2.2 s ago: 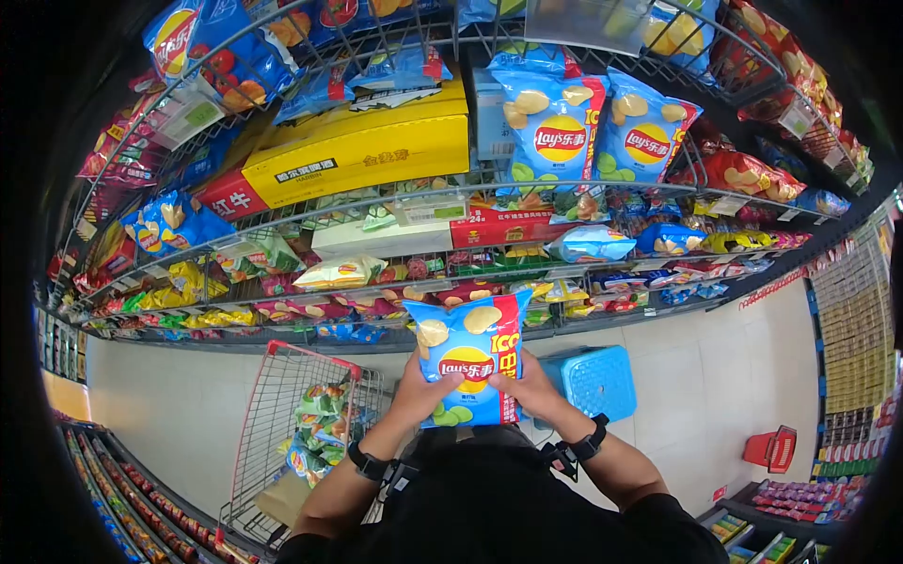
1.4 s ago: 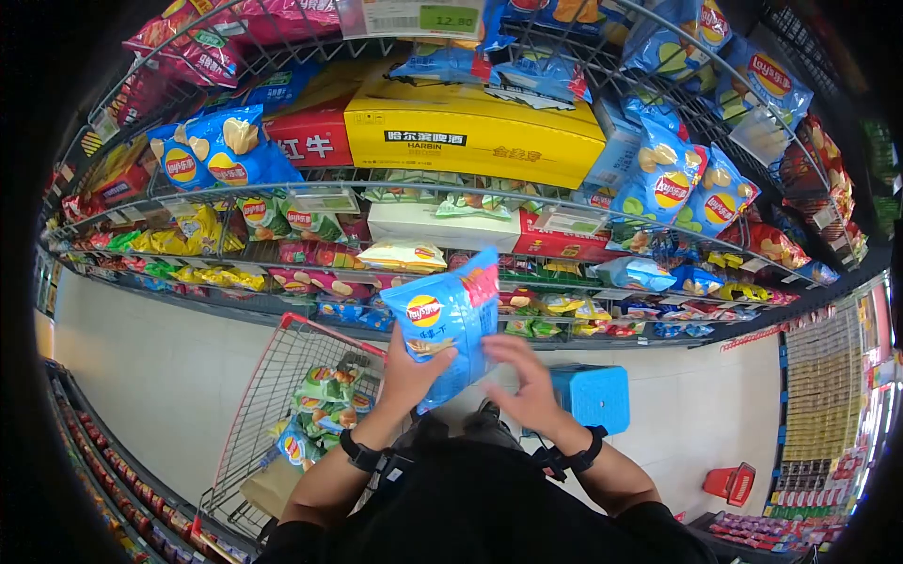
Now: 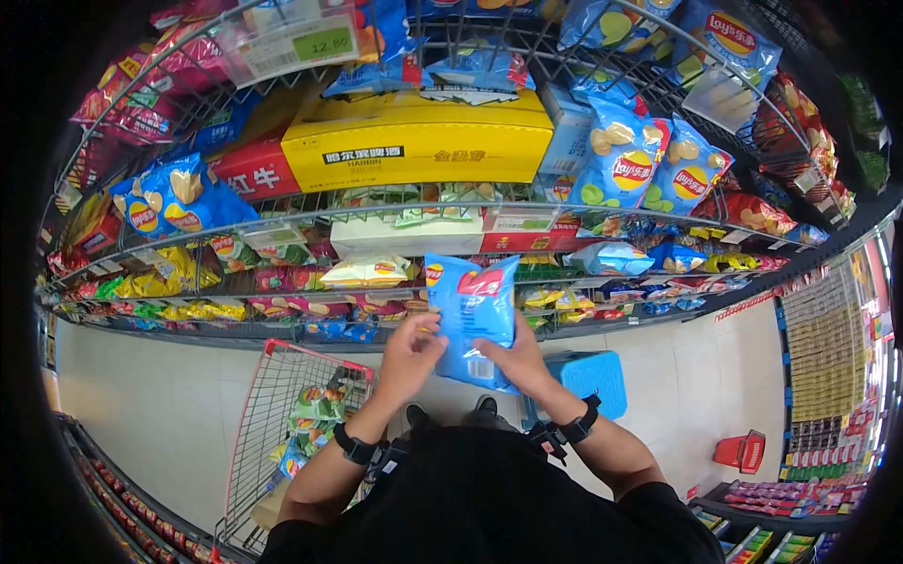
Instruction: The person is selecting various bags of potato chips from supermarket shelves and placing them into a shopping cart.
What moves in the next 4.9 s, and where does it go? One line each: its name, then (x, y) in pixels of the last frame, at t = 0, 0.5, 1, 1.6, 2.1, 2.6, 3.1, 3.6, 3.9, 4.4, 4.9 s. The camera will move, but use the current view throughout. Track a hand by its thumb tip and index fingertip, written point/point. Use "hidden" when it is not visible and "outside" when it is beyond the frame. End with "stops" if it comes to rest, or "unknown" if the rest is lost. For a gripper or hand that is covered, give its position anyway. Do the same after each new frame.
blue Lay's lime chip bag with red stripe: (473, 320) (463, 330) (562, 117) (543, 140) (562, 163) (555, 171) stops
left hand: (449, 347)/(432, 312) (457, 343)/(435, 295) (547, 168)/(513, 98) (548, 122)/(519, 106) (573, 148)/(532, 117) (373, 378)/(368, 366) (343, 478)/(344, 475) (344, 439)/(345, 435) (349, 428)/(346, 423) (345, 420)/(353, 425) (286, 420)/(295, 420)
right hand: (476, 343)/(492, 311) (502, 335)/(510, 289) (602, 169)/(617, 129) (643, 151)/(652, 119) (658, 168)/(669, 142) (639, 513)/(639, 505) (347, 556)/(344, 553) (325, 452)/(313, 451) (374, 424)/(367, 421) (375, 434)/(368, 431) (374, 432)/(369, 430)

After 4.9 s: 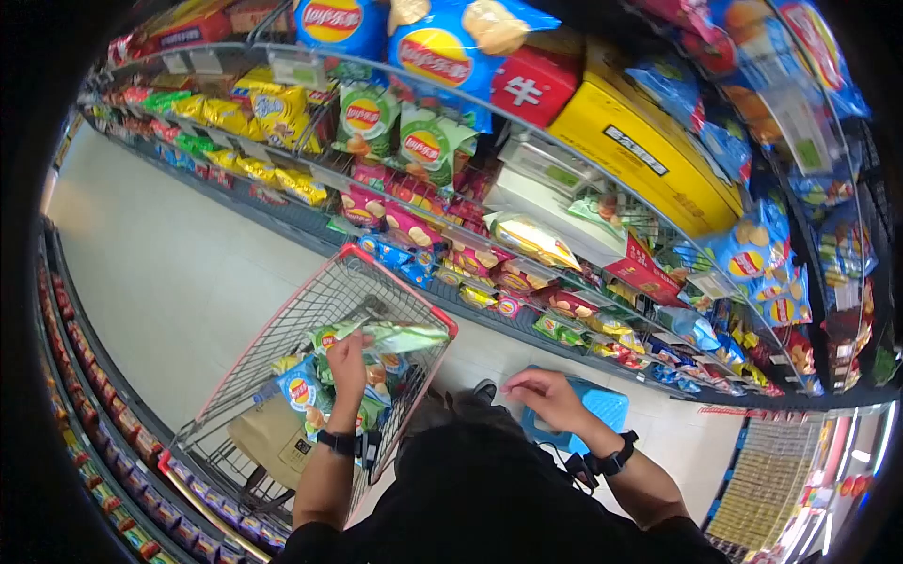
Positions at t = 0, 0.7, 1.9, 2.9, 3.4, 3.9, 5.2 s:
green Lay's chip bag: (402, 337) (627, 371) (664, 383) (681, 381) (673, 379) (648, 359) (508, 316)
left hand: (358, 334)/(368, 336) (635, 445)/(631, 446) (693, 392)/(685, 366) (696, 405)/(692, 373) (699, 383)/(693, 358) (675, 367)/(660, 349) (517, 337)/(498, 311)
right hand: (515, 392)/(506, 387) (672, 370)/(651, 358) (699, 396)/(688, 377) (738, 381)/(734, 361) (728, 377)/(723, 356) (692, 374)/(674, 361) (566, 332)/(577, 291)

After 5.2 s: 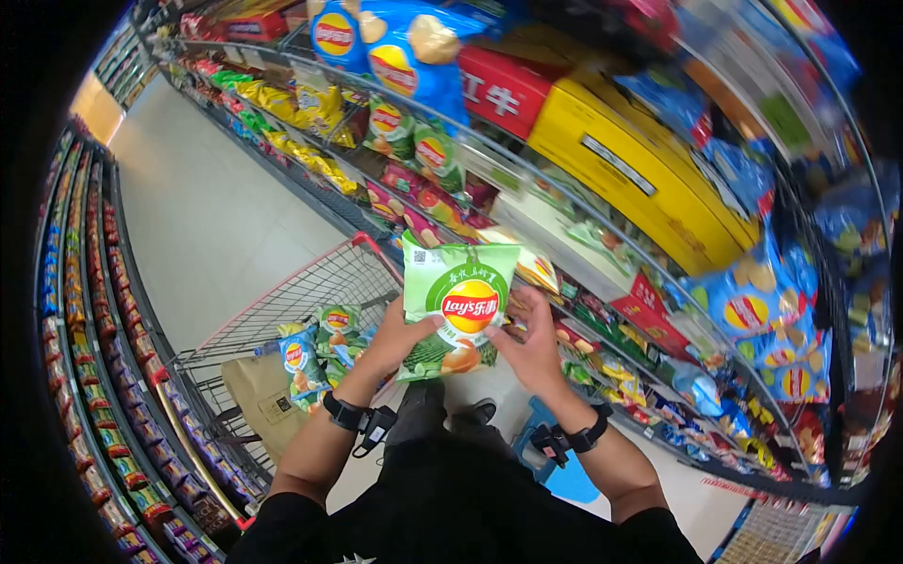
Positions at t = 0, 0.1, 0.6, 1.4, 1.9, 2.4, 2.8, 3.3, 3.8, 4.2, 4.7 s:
green Lay's chip bag: (456, 306) (437, 287) (377, 149) (368, 142) stops
light blue Lay's chip bag: (299, 360) (299, 360) (299, 360) (299, 360) (299, 363) (303, 349) (312, 346) (325, 346) (446, 321) (583, 374) (645, 440)
left hand: (441, 319)/(438, 295) (411, 291)/(413, 270) (337, 143)/(341, 135) (272, 267)/(276, 265) (287, 362)/(285, 360) (302, 372)/(309, 369) (299, 359)/(302, 367) (303, 373)/(303, 374) (390, 375)/(396, 367) (564, 398)/(568, 336) (641, 459)/(648, 419)
right hand: (492, 328)/(516, 292) (457, 299)/(470, 265) (358, 166)/(373, 151) (381, 236)/(384, 220) (404, 330)/(402, 325) (418, 337)/(415, 332) (377, 353)/(377, 351) (363, 315)/(347, 341) (466, 309)/(457, 301) (598, 388)/(613, 360) (662, 455)/(663, 430)

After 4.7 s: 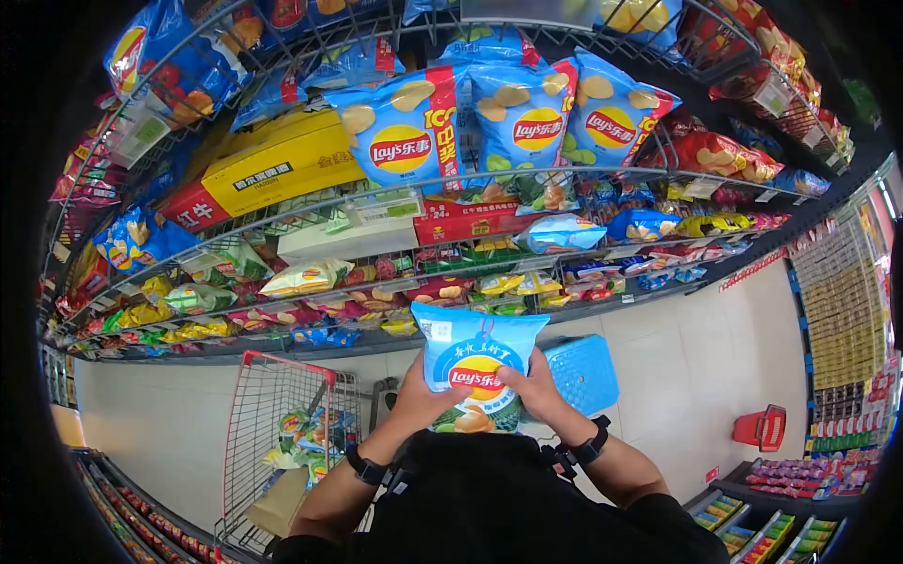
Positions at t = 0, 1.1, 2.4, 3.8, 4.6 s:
light blue Lay's chip bag: (476, 367) (464, 365) (469, 395) (462, 320) (494, 251)
left hand: (470, 389)/(454, 348) (431, 407)/(410, 373) (462, 420)/(443, 376) (457, 365)/(424, 326) (482, 272)/(455, 239)
right hand: (498, 369)/(498, 342) (477, 378)/(477, 351) (497, 383)/(484, 346) (472, 369)/(483, 314) (523, 271)/(530, 230)

